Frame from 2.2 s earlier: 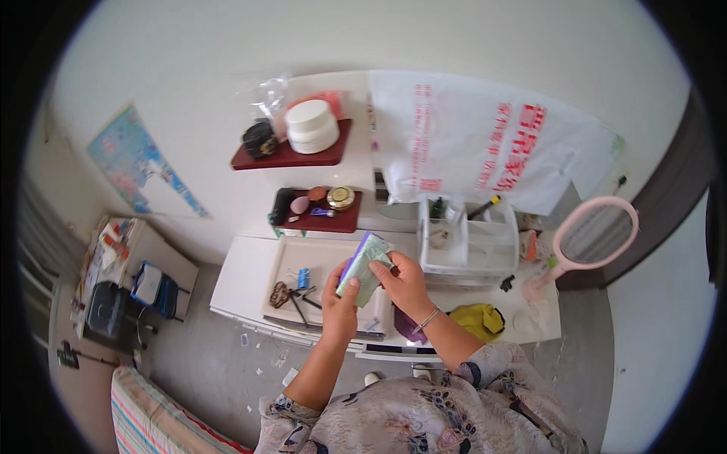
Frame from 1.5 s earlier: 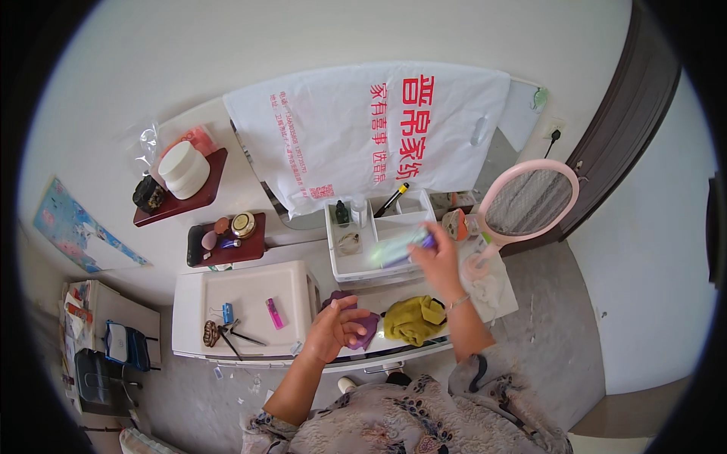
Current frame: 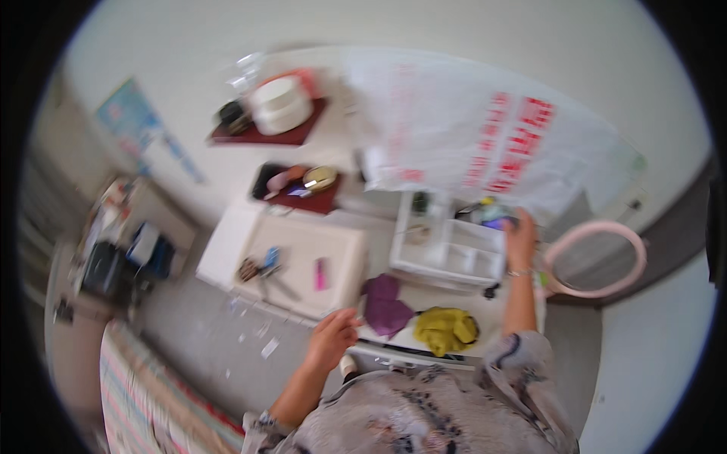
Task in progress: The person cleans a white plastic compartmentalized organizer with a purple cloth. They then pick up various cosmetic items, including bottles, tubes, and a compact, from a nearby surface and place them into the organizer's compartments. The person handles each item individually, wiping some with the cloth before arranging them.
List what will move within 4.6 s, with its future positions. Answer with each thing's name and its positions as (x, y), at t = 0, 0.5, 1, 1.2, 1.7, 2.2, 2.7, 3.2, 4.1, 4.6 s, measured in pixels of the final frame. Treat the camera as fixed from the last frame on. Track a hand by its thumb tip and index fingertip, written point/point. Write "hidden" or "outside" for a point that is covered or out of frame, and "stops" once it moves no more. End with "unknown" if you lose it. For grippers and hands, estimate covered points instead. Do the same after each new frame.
blue binder clip: (270, 258) (270, 258) (266, 251) (257, 261) (299, 250) (467, 218) (457, 238) stops
pink cosmetic tube: (320, 274) (320, 274) (320, 274) (320, 274) (320, 274) (320, 274) (320, 274) (320, 274) (483, 264) (486, 271)
left hand: (340, 315)/(353, 311) (246, 308)/(248, 304) (225, 298)/(229, 292) (223, 273)/(235, 269) (287, 257)/(292, 250) (357, 279)/(361, 268) (322, 282)/(325, 275) (287, 284)/(288, 278) (327, 292)/(327, 286) (317, 310)/(316, 300)
right hand: (507, 223)/(519, 210) (322, 282)/(320, 276) (255, 250)/(260, 259) (249, 254)/(253, 262) (297, 254)/(300, 256) (481, 220)/(480, 219) (469, 219)/(467, 211) (331, 269)/(341, 269) (489, 258)/(492, 253) (484, 269)/(485, 263)

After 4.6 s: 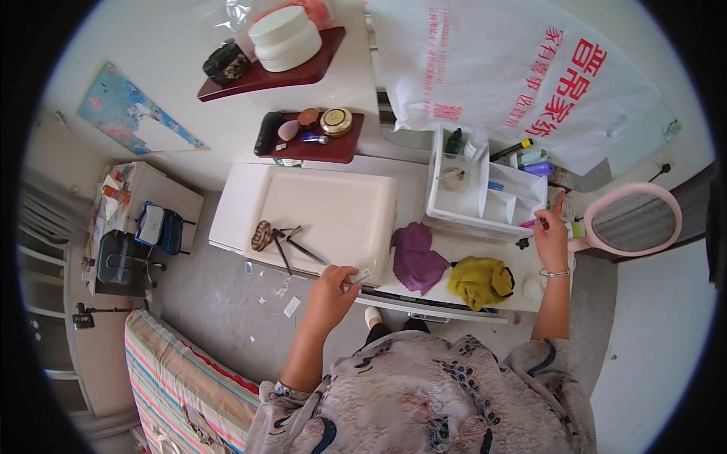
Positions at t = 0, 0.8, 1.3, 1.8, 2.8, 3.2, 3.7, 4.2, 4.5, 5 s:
metal nail clipper: (292, 230) (297, 230) (359, 217) (469, 243) (512, 211) (497, 217) stops
thin black makeup pencil: (283, 255) (283, 255) (283, 255) (283, 255) (283, 255) (283, 255) (284, 251) (332, 244) (352, 240) (383, 227)
black eyebrow pencil: (306, 252) (306, 252) (306, 252) (306, 252) (306, 252) (306, 252) (306, 252) (306, 252) (302, 250) (371, 213)
left hand: (356, 284)/(353, 273) (288, 242)/(283, 234) (366, 229)/(367, 224) (482, 251)/(484, 247) (357, 267)/(361, 260) (275, 272)/(269, 276) (274, 271)/(269, 273) (311, 278)/(305, 277) (284, 248)/(276, 256) (376, 224)/(377, 230)
right hand: (538, 223)/(539, 217) (544, 215)/(549, 209) (531, 219)/(534, 210) (489, 250)/(485, 236) (504, 213)/(513, 215) (484, 220)/(497, 218) (332, 266)/(337, 261) (304, 263)/(314, 272) (326, 256)/(333, 265) (381, 237)/(386, 247)

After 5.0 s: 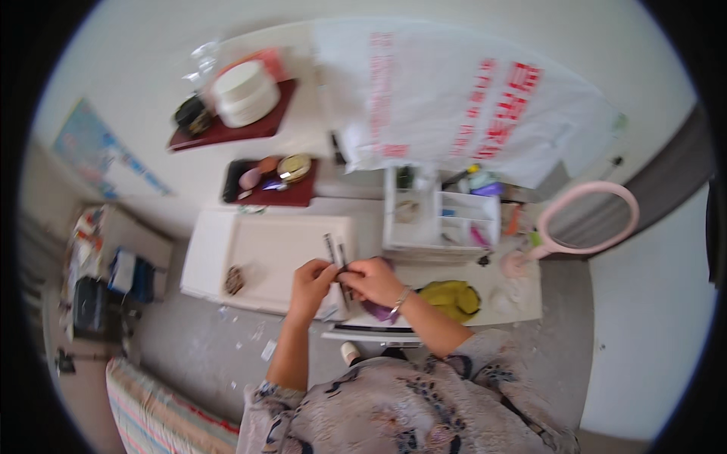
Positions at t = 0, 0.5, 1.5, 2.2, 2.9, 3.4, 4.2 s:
thin black makeup pencil: (344, 267) (417, 251) (467, 191) stops
black eyebrow pencil: (332, 254) (409, 240) (467, 192) stops
brown patterned hair clip: (234, 280) (234, 280) (234, 280) (234, 280) (310, 255) (437, 233) (467, 218)
left hand: (335, 265)/(337, 270) (425, 264)/(424, 253) (386, 280)/(386, 270) (206, 307)/(197, 301) (290, 268)/(293, 262) (386, 285)/(381, 268) (320, 301)/(315, 294)
right hand: (341, 276)/(347, 285) (433, 258)/(438, 259) (494, 169)/(494, 161) (368, 294)/(366, 289) (338, 289)/(339, 283) (441, 242)/(450, 223) (466, 225)/(466, 211)

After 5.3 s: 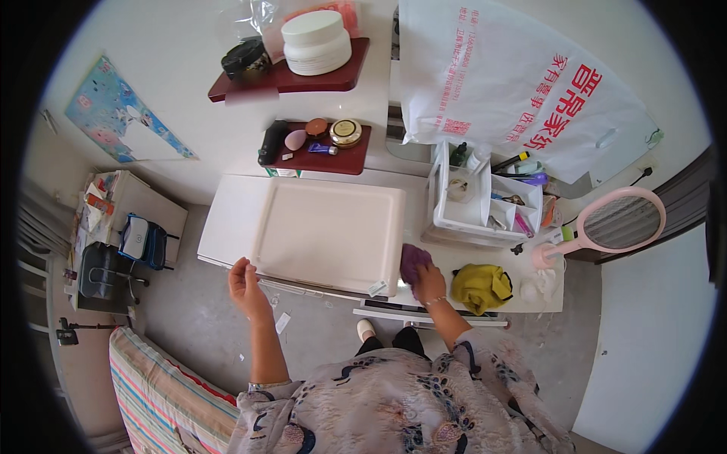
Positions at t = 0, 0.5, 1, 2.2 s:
beige plastic drawer box: (328, 235) (329, 234) (326, 234) (339, 192)
left hand: (248, 266)/(245, 260) (247, 269)/(238, 260) (244, 262)/(242, 255) (259, 219)/(260, 215)
right hand: (414, 284)/(418, 266) (421, 286)/(431, 268) (375, 293)/(382, 270) (394, 227)/(397, 219)

